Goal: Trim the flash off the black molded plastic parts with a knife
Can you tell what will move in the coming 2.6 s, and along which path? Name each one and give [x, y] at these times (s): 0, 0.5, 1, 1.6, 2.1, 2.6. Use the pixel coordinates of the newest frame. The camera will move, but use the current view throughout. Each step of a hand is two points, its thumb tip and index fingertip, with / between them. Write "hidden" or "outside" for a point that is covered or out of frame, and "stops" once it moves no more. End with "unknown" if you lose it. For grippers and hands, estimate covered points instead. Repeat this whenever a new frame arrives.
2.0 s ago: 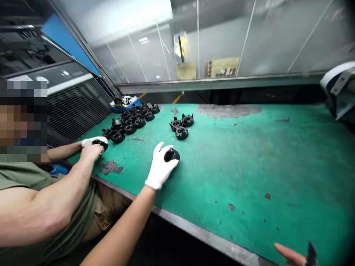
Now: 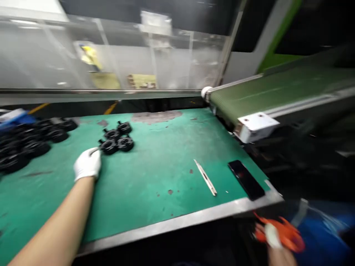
orange air blow gun: hidden [199, 205] [122, 141] [121, 122] [128, 131] [123, 129]
left hand: [103, 150]/[100, 149] [93, 153]/[90, 152] [95, 130]/[104, 131] [104, 125]/[111, 124] [111, 124]/[122, 129] [110, 125]/[122, 130]

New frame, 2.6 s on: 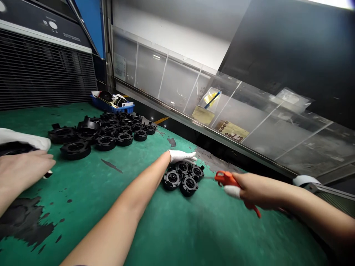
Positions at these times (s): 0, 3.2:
left hand: [196, 153]/[197, 160] [172, 180]/[169, 172]
right hand: [224, 191]/[227, 189] outside

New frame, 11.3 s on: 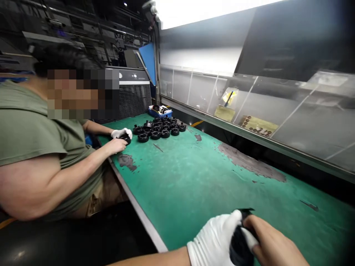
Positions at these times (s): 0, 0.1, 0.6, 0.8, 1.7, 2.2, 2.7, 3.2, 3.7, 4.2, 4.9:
black molded plastic part: [242, 240] [224, 238] [228, 225] [233, 226] outside [244, 259] [242, 261] [239, 265] [240, 264] outside outside
left hand: outside/[250, 224] outside/[232, 218] [196, 167]/[191, 153] [234, 249]/[234, 204] outside/[249, 241] outside/[253, 232] outside/[241, 236] [229, 233]/[232, 219] outside/[240, 236] outside/[242, 241] outside/[242, 248]

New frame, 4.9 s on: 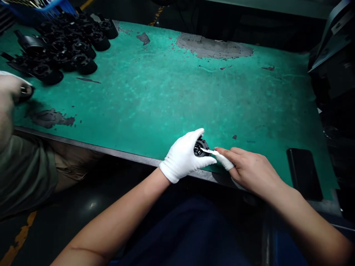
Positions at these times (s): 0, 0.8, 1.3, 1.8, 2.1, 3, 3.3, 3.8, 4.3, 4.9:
slim utility knife: [212, 152] [223, 148] [209, 153] [210, 153] [213, 144] [210, 154] [211, 152] [220, 145] [223, 147] [217, 146]
left hand: [216, 161]/[204, 129] [213, 170]/[211, 133] [217, 168]/[200, 131] [217, 164]/[200, 131] [217, 165]/[200, 131] [217, 167]/[200, 132] [217, 168]/[202, 132] [216, 169]/[205, 143] [216, 163]/[201, 133] [215, 162]/[202, 136]
right hand: [229, 161]/[216, 149] [231, 159]/[224, 149] [220, 158]/[211, 152] [223, 160]/[214, 151] [225, 154]/[217, 144] [222, 164]/[215, 162] [226, 162]/[225, 164] [232, 158]/[228, 156] [233, 156]/[224, 149] [227, 151]/[218, 147]

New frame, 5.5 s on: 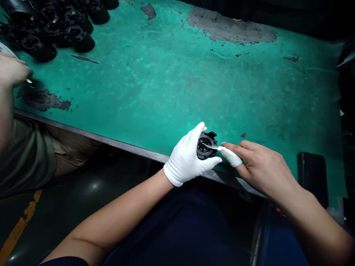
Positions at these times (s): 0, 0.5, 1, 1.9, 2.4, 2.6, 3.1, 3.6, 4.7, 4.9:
black molded plastic part: [206, 146] [205, 148] [205, 147] [206, 148] [202, 148] [204, 149] [203, 147] [204, 148] [201, 149] [200, 150]
slim utility knife: [218, 149] [221, 151] [221, 145] [218, 155] [220, 131] [222, 146] [219, 149] [216, 157] [217, 155] [215, 159]
left hand: [222, 162]/[203, 124] [219, 163]/[206, 123] [219, 163]/[209, 125] [219, 162]/[208, 126] [213, 180]/[194, 146] [215, 175]/[194, 134] [216, 168]/[203, 132] [218, 168]/[203, 134] [213, 170]/[204, 133] [214, 169]/[201, 133]
right hand: [228, 153]/[221, 144] [234, 157]/[225, 150] [236, 152]/[224, 146] [234, 166]/[222, 156] [222, 148]/[215, 138] [232, 155]/[222, 145] [231, 160]/[222, 151] [230, 170]/[220, 158] [229, 169]/[219, 156] [225, 175]/[217, 161]

